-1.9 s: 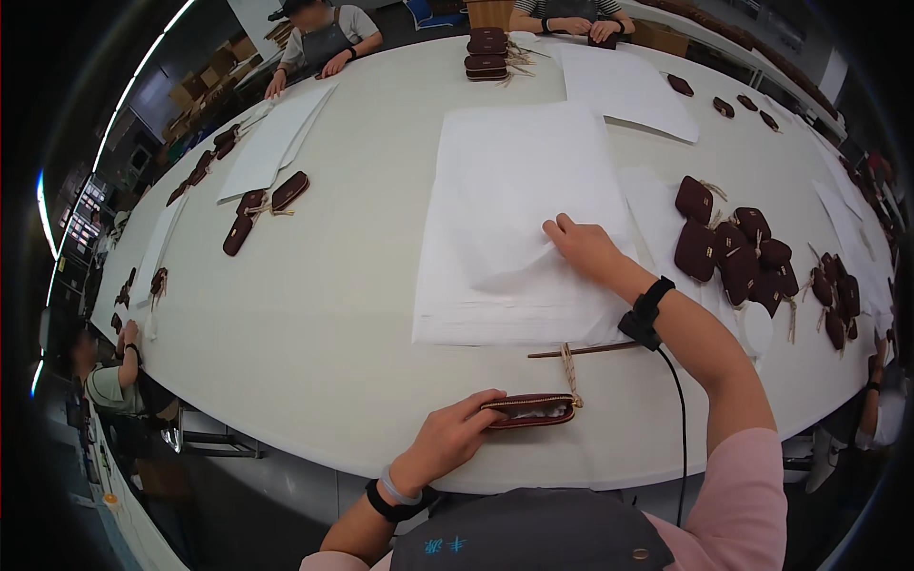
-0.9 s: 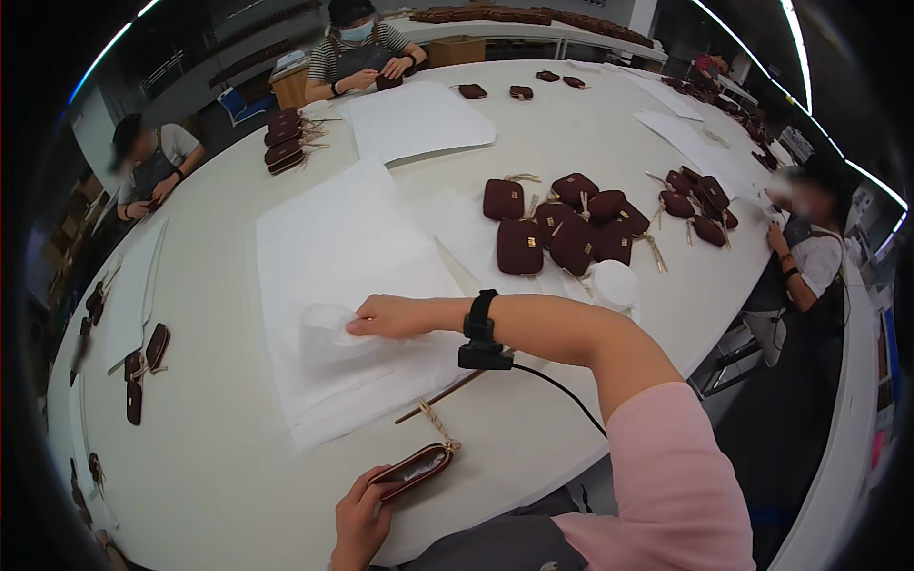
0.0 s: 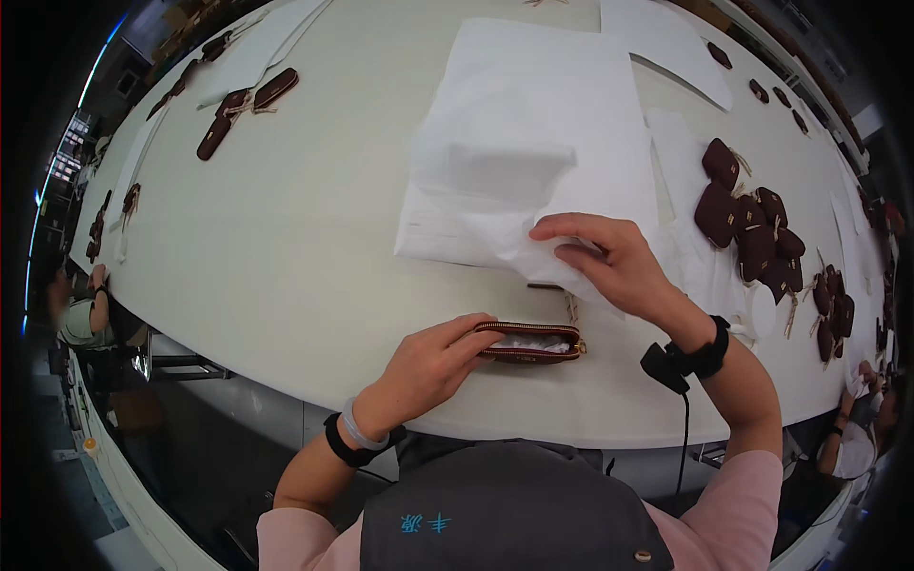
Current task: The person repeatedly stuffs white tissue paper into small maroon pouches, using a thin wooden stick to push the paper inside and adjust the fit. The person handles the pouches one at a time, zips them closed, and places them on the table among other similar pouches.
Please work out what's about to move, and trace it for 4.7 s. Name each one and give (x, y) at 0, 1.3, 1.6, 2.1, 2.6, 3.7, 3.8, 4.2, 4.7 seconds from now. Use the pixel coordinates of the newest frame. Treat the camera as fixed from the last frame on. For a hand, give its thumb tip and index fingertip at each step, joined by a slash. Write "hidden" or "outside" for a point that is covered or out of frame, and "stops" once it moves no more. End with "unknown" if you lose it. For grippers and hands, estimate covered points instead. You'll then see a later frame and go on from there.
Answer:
maroon zip pouch: (527, 343) hidden (503, 345) (515, 384) (497, 392) hidden hidden (510, 388) (532, 434)
white tissue paper sheet: (511, 178) (466, 247) (532, 185) (557, 208) (501, 273) (498, 260) (498, 271) (525, 258) (528, 282)
left hand: (477, 363)/(495, 335) (448, 314)/(466, 280) (496, 291)/(504, 269) (501, 382)/(503, 343) (475, 381)/(476, 365) (486, 397)/(480, 365) (490, 410)/(481, 374) (480, 377)/(493, 364) (488, 425)/(502, 408)
right hand: (561, 263)/(539, 246) (540, 385)/(523, 355) (534, 362)/(539, 341) (556, 345)/(567, 336) (532, 389)/(510, 372) (539, 387)/(516, 375) (540, 393)/(518, 382) (558, 388)/(525, 373) (620, 416)/(605, 386)

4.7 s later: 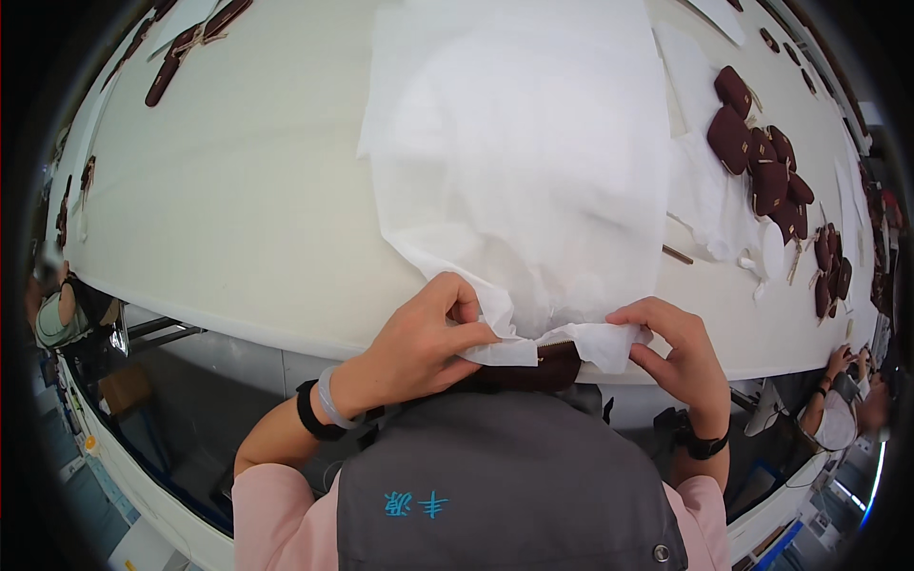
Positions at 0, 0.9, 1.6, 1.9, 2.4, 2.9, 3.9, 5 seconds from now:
maroon zip pouch: (528, 370) (538, 361) (507, 367) (507, 366) (503, 342) (505, 291) (521, 282) (519, 342)
white tissue paper sheet: (521, 186) (558, 192) (572, 195) (568, 196) (579, 182) (501, 126) (505, 115) (528, 147)
left hand: (476, 359)/(493, 339) (515, 336)/(515, 322) (487, 351)/(482, 333) (480, 354)/(474, 337) (482, 323)/(463, 299) (471, 306)/(455, 282) (463, 293)/(461, 270) (437, 315)/(453, 288)
right hand: (628, 349)/(614, 314) (606, 331)/(594, 306) (549, 394)/(537, 360) (555, 379)/(547, 310) (536, 362)/(547, 334) (534, 302)/(532, 271) (605, 234)/(610, 207) (556, 335)/(552, 307)

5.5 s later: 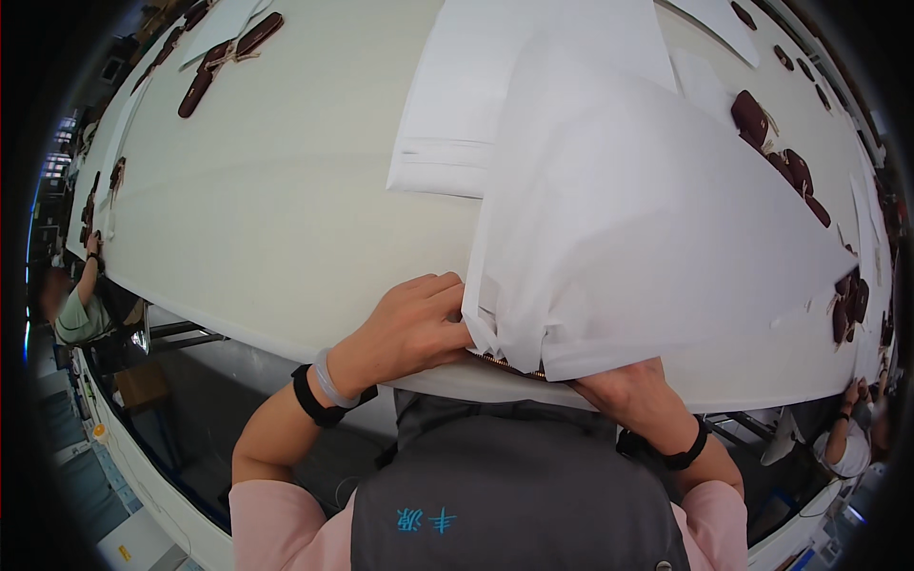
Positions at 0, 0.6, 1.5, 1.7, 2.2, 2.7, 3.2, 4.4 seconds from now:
white tissue paper sheet: (614, 228) (562, 214) (534, 204) (528, 211) (533, 228) (539, 230) (532, 238) (536, 241)
left hand: (469, 345)/(486, 328) (480, 351)/(478, 318) (456, 346)/(474, 342) (458, 355)/(469, 334) (478, 328)/(460, 258) (444, 326)/(474, 315) (437, 338)/(465, 335) (470, 347)/(478, 337)
right hand: (572, 361)/(554, 343) (573, 373)/(575, 344) (527, 389)/(567, 353) (552, 334)/(573, 331) (561, 340)/(540, 305) (556, 344)/(531, 325) (548, 349)/(536, 337) (553, 348)/(538, 338)

